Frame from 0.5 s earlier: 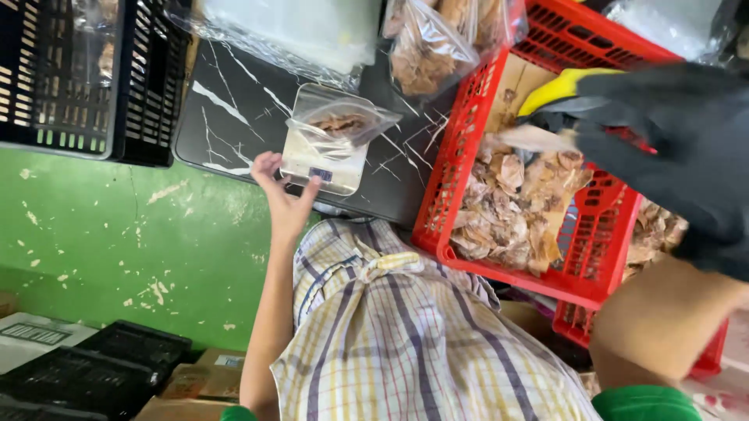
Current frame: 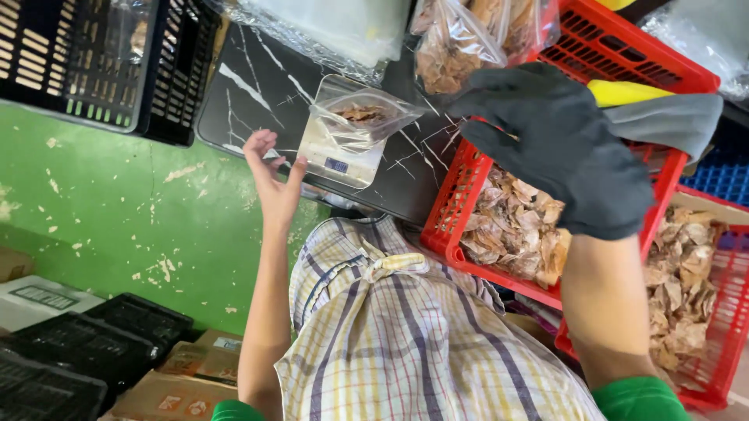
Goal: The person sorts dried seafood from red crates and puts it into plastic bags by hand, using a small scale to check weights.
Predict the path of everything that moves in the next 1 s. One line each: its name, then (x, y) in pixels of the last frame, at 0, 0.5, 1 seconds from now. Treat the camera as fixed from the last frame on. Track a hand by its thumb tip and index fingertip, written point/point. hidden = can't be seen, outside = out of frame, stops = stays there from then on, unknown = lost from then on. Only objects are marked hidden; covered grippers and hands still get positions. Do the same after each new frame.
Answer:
left hand: (301, 159)/(268, 133) (292, 152)/(273, 125) (359, 120)/(360, 94)
right hand: (463, 124)/(449, 110) (469, 78)/(463, 69) (420, 126)/(434, 103)

